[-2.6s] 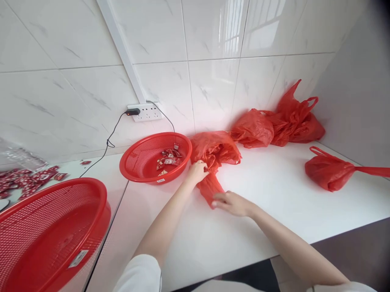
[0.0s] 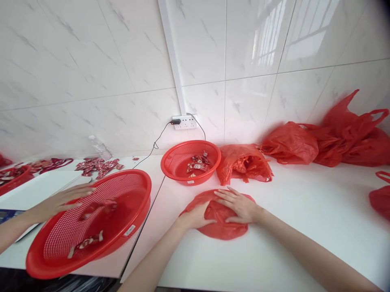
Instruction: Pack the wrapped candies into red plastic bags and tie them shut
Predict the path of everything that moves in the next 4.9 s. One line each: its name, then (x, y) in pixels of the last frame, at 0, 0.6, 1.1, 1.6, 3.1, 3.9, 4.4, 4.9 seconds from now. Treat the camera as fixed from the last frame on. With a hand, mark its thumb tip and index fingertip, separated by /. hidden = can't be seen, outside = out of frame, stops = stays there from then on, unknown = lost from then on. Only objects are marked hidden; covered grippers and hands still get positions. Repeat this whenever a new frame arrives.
red plastic bag: (221, 216) (211, 209) stops
red plastic colander basket: (191, 162) (190, 161) (196, 150) (208, 152) (200, 151) (201, 151) (194, 149) (197, 150)
dark red candy packet with white lettering: hidden hidden hidden (212, 171) (214, 192) stops
red and white candy packet: hidden hidden hidden hidden (205, 180) (207, 179) (215, 169) (217, 168)
left hand: (217, 224)/(217, 201) (188, 177)/(191, 179) (195, 186)/(200, 183) (201, 189)/(203, 185) (195, 186)/(195, 183) (197, 186)/(197, 182) (193, 184)/(192, 181) (194, 185)/(194, 183)
right hand: (226, 220)/(215, 202) (225, 183)/(220, 185) (214, 173)/(211, 168) (211, 183)/(212, 171) (222, 187)/(217, 181) (209, 191)/(205, 174) (217, 169)/(214, 169) (217, 169)/(215, 168)

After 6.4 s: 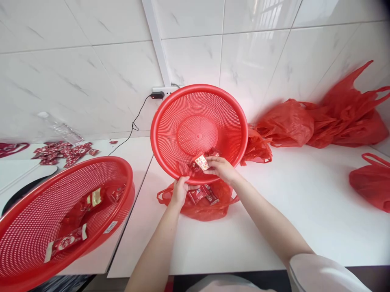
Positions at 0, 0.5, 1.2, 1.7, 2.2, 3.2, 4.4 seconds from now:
red plastic colander basket: (199, 134) (193, 134) (193, 134) (192, 135) (214, 138) (196, 134) (187, 130)
candy packet with cream label: (201, 162) (209, 154) (207, 161) (204, 184) (209, 192) stops
dark red candy packet with circle pattern: hidden hidden hidden hidden (209, 163) (209, 160) (211, 156)
left hand: (190, 176)/(190, 169) (187, 175)/(187, 169) (187, 174)/(185, 167) (186, 175)/(186, 170) (197, 179)/(197, 175) (189, 175)/(188, 169) (184, 174)/(184, 171)
right hand: (207, 163)/(203, 160) (208, 160)/(207, 154) (208, 161)/(206, 161) (203, 175)/(203, 175) (209, 160)/(205, 159) (208, 156)/(205, 169) (213, 155)/(208, 155)

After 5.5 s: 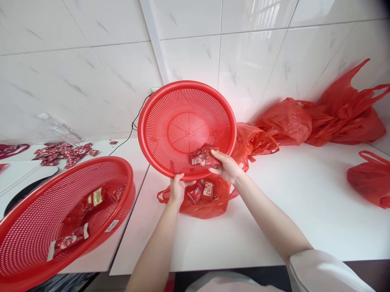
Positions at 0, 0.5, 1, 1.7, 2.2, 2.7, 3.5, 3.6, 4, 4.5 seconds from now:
red plastic colander basket: (187, 130) (188, 131) (189, 132) (183, 131) (166, 126) (175, 124) (182, 131) (181, 130) (206, 128) (205, 132)
dark red candy packet with circle pattern: (211, 157) (215, 155) (213, 160) (207, 167) (196, 192) (192, 198) (192, 198) (192, 198) hidden hidden
candy packet with white label: (197, 161) (197, 161) (197, 161) (197, 161) (197, 161) (197, 161) (200, 170) (201, 176) (200, 205) (200, 205)
dark red candy packet with circle pattern: hidden hidden hidden hidden hidden hidden (201, 153) (201, 153) (202, 159) (204, 164)
left hand: (184, 173)/(183, 169) (185, 173)/(185, 169) (185, 173)/(184, 168) (182, 172)/(183, 168) (175, 172)/(171, 165) (180, 173)/(180, 169) (180, 172)/(182, 170) (180, 172)/(183, 169) (189, 175)/(186, 171) (190, 173)/(189, 172)
right hand: (211, 151)/(206, 152) (211, 154)/(207, 150) (209, 156)/(204, 160) (200, 171)/(202, 171) (205, 185)/(200, 183) unknown

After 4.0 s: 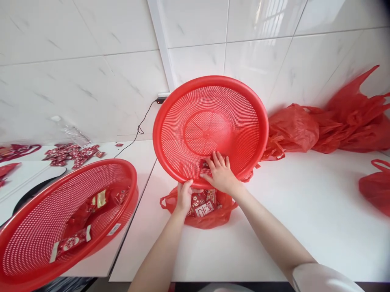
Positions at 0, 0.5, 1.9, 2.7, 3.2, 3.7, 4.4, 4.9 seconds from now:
red plastic colander basket: (210, 132) (210, 136) (217, 143) (192, 138) (190, 139) (191, 139) (188, 139) (205, 135)
dark red candy packet with circle pattern: (206, 164) (208, 168) (215, 172) (213, 174) (214, 168) (229, 211) (235, 219) hidden
left hand: (192, 179)/(190, 175) (193, 178)/(192, 176) (193, 178)/(193, 178) (182, 175)/(181, 173) (181, 176)/(180, 173) (183, 175)/(182, 172) (183, 175)/(182, 173) (186, 175)/(186, 173)
right hand: (200, 174)/(204, 159) (206, 168)/(201, 166) (213, 173)/(210, 172) (214, 179)/(206, 166) (216, 164)/(210, 159) (209, 161)/(208, 165) (241, 225)/(231, 217) (202, 174)/(201, 168)

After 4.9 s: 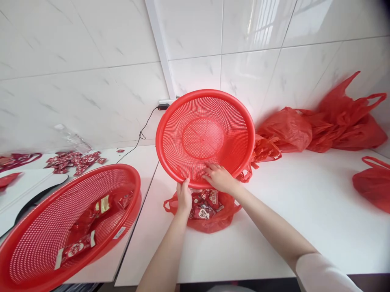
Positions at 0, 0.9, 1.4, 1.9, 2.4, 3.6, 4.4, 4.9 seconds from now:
red plastic bag: (207, 211) (207, 211) (207, 211) (207, 211) (207, 211) (222, 199) (232, 204) (225, 191)
red plastic colander basket: (205, 139) (213, 126) (178, 132) (62, 255) (61, 241) (72, 222) stops
red plastic colander basket: (71, 225) (71, 225) (126, 184) (164, 156) (167, 154) stops
left hand: (189, 177)/(188, 175) (164, 181)/(162, 173) unknown
right hand: (204, 176)/(202, 170) (231, 167)/(227, 169) (223, 176)/(213, 175) (135, 238)/(139, 251) (118, 231)/(119, 237) (262, 158)/(261, 150) (227, 175)/(216, 160) (243, 157)/(238, 152)

